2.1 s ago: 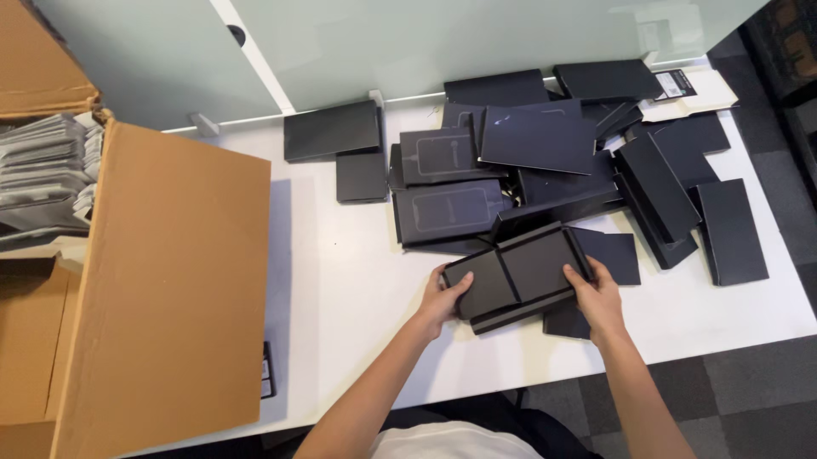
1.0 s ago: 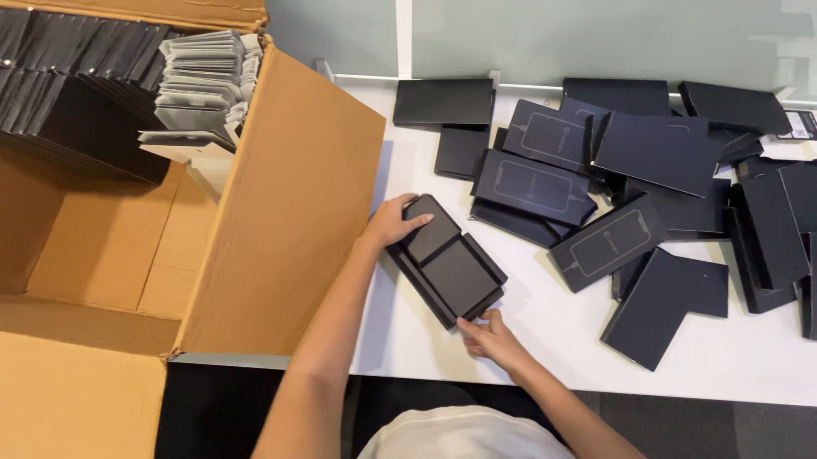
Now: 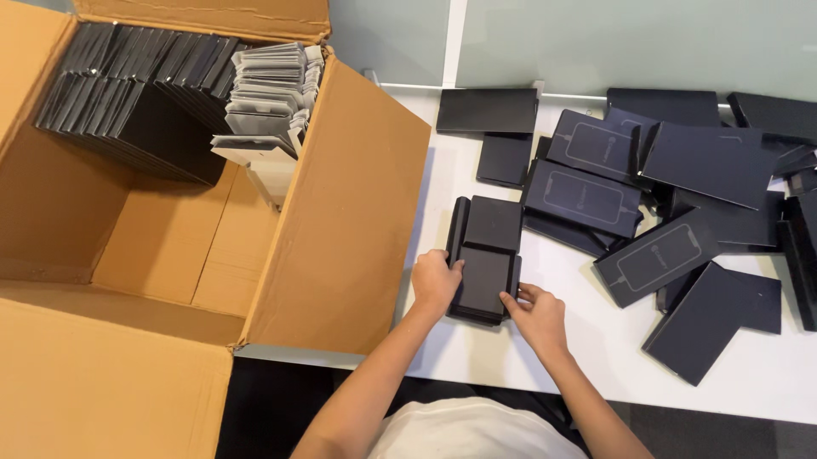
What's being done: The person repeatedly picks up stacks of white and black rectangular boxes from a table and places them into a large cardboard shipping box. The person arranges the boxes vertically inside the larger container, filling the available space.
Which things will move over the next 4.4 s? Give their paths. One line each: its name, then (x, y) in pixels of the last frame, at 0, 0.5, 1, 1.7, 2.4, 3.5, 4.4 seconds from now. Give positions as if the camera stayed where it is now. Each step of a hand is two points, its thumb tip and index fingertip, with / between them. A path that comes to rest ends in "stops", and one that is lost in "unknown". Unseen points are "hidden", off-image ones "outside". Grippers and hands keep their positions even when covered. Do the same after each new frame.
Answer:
black and white cardboard insert: (489, 255) (488, 254) (487, 266) (504, 273) (332, 151) (254, 168) (260, 158)
left hand: (461, 263)/(447, 266) (467, 257)/(452, 249) (463, 271)/(443, 263) (517, 296)/(504, 280) (271, 197)/(253, 165) (264, 196)/(244, 175) (312, 194)/(239, 165)
right hand: (503, 295)/(520, 285) (504, 286)/(515, 277) (512, 288)/(530, 268) (506, 257)/(513, 255) (367, 169)/(379, 154) (272, 158)/(276, 147) (283, 131)/(282, 129)

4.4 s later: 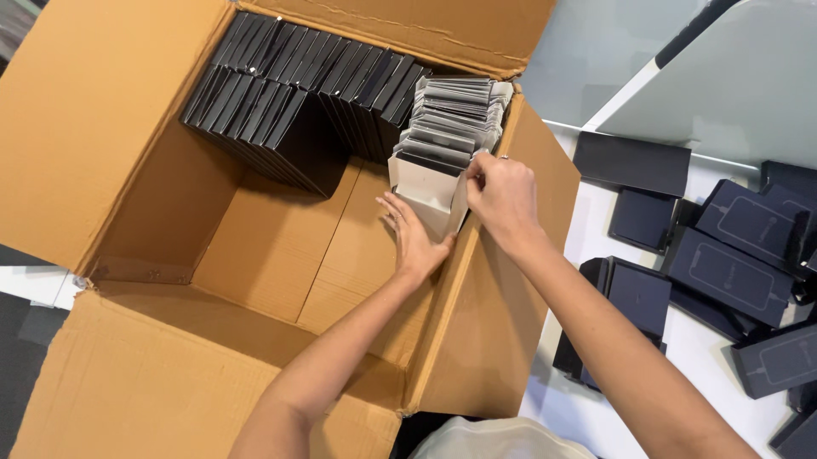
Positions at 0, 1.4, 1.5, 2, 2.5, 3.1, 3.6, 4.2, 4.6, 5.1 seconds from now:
black and white cardboard insert: (425, 195) (429, 203) (430, 213) (430, 213) (430, 213) (430, 213) (430, 213) hidden hidden hidden
black and white cardboard insert: (628, 316) (628, 316) (628, 316) (636, 336) (624, 332) (651, 346) (526, 264) (414, 240) (422, 239) (421, 209)
left hand: (455, 233)/(384, 192) (450, 241)/(366, 204) (449, 229)/(365, 203) (647, 338)/(641, 326) (615, 354)/(595, 359) (661, 338)/(656, 309) (517, 288)/(526, 280) (373, 223)/(380, 230) (411, 245)/(378, 216) (452, 252)/(372, 189)
right hand: (473, 176)/(472, 174) (582, 256)/(579, 251) (599, 271)/(595, 266) (673, 351)/(681, 343) (669, 371)/(674, 370) (666, 367)/(649, 347) (606, 307)/(567, 294) (473, 238)/(474, 202) (458, 224)/(462, 213) (458, 197)/(461, 189)

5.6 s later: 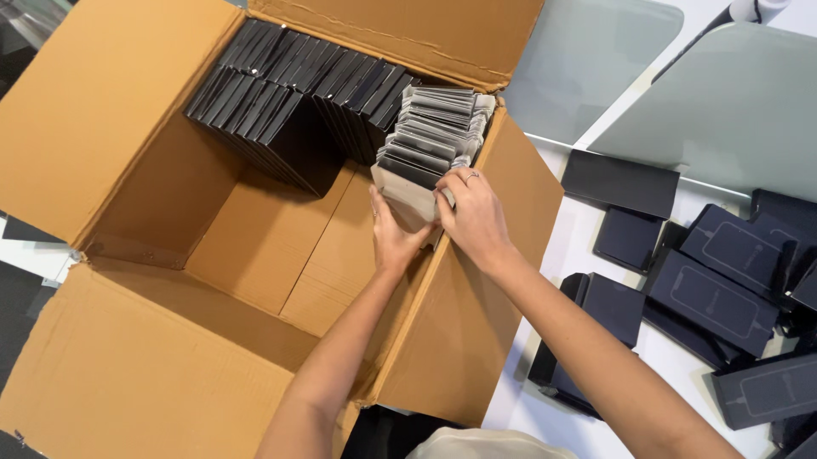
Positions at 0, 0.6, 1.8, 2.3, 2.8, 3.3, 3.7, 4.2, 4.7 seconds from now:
stack of black and white cardboard inserts: (590, 342) (590, 342) (590, 342) (590, 342) (607, 351) (622, 351) (616, 355) (608, 351) (602, 350)
left hand: (438, 223)/(369, 187) (437, 220)/(375, 186) (455, 271)/(394, 228) (571, 333)/(563, 327) (583, 365)/(565, 363) (597, 369)/(574, 348) (588, 365)/(563, 350) (569, 355)/(551, 337) (591, 369)/(564, 362)
right hand: (440, 194)/(442, 188) (443, 209)/(453, 192) (576, 344)/(587, 325) (627, 382)/(645, 376) (636, 388)/(641, 383) (659, 386)/(667, 377) (648, 389)/(661, 380) (633, 391)/(653, 378) (614, 380)/(618, 366)

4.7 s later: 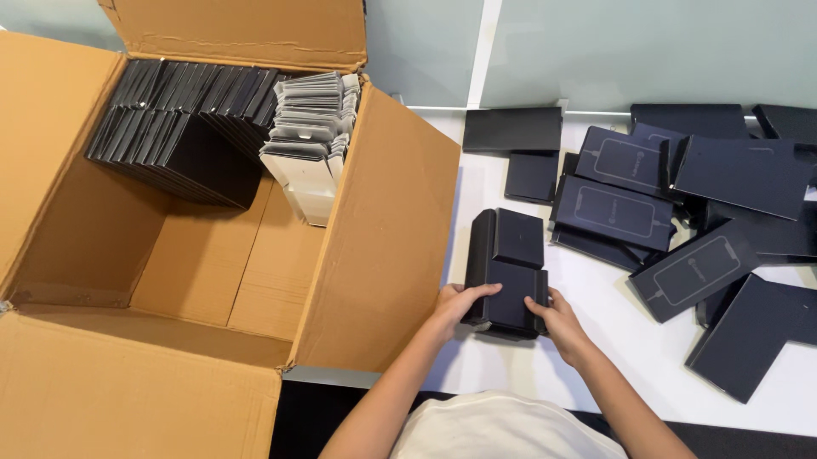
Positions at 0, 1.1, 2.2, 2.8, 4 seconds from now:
stack of black and white cardboard inserts: (508, 273) (533, 279) stops
black and white cardboard insert: hidden (533, 276) (536, 275) (552, 272) (437, 169)
left hand: (497, 289)/(484, 295) (514, 287)/(503, 269) (501, 290)/(498, 291) (512, 294)/(501, 293) (380, 221)/(359, 194)
right hand: (527, 298)/(537, 288) (554, 288)/(565, 273) (579, 282)/(585, 282) (601, 281)/(610, 272) (469, 211)/(474, 203)

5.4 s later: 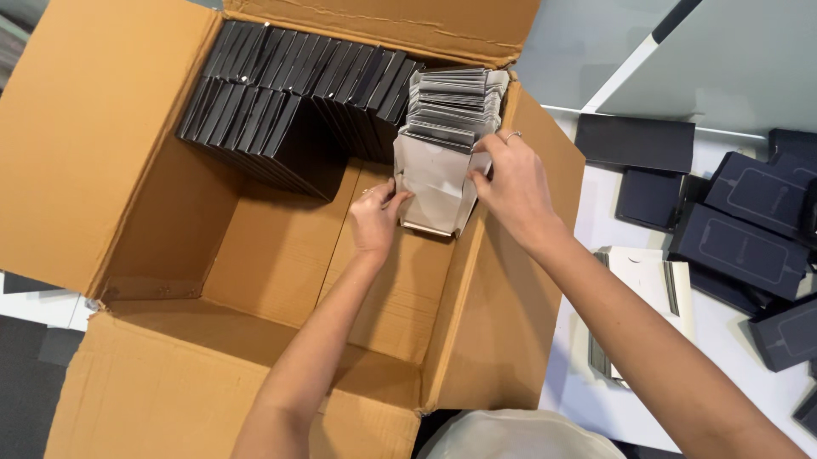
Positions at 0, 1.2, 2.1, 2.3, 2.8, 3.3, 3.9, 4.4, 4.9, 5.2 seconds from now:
black and white cardboard insert: (434, 185) (422, 191) (420, 180) (426, 175) (478, 226) stops
black and white cardboard insert: (643, 307) (643, 307) (643, 307) (643, 307) (643, 307) (640, 319) (638, 315) (646, 319) (701, 281) (658, 230)
left hand: (408, 193)/(392, 183) (388, 194)/(382, 190) (449, 199)/(381, 195) (453, 197)/(384, 194) (444, 215)/(380, 184) (640, 336)/(629, 328) (618, 340)/(613, 339) (624, 345)/(619, 343) (677, 334)/(669, 326) (608, 307)/(606, 290)
right hand: (473, 175)/(479, 153) (530, 239)/(541, 219) (643, 328)/(646, 312) (637, 327)/(639, 316) (653, 326)/(655, 311) (692, 342)/(702, 334) (704, 351)/(708, 350) (720, 352)/(726, 354) (789, 343)/(792, 344) (736, 308)/(760, 291)

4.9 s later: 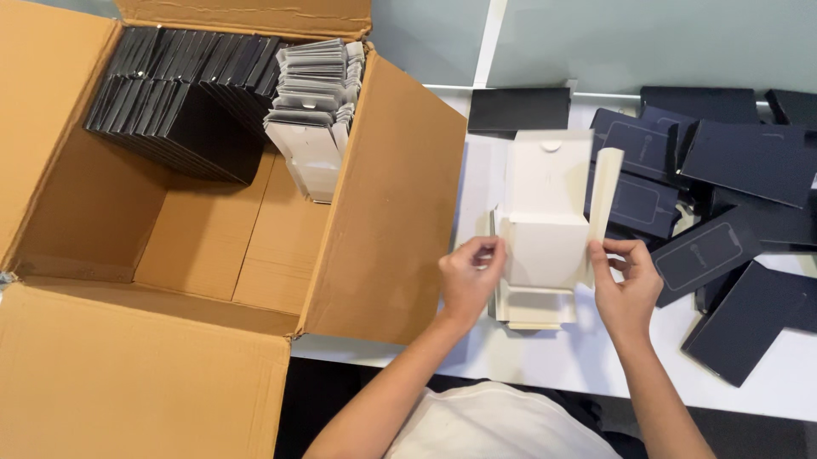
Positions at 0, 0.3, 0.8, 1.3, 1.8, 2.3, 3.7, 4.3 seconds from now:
black and white cardboard insert: (553, 214) (486, 164) (258, 108) (286, 129) (302, 150) (313, 163) (315, 157) (318, 155)
left hand: (501, 245)/(497, 242) (406, 211)/(400, 195) (228, 141)/(222, 135) (254, 153)/(251, 146) (278, 161)/(275, 160) (291, 171)/(285, 170) (345, 177)/(273, 151) (353, 178)/(284, 154)
right hand: (594, 244)/(601, 247) (517, 206)/(531, 189) (311, 146)/(307, 115) (304, 141)/(303, 107) (311, 144)/(312, 111) (315, 135)/(315, 115) (326, 142)/(344, 121) (327, 148)/(343, 126)

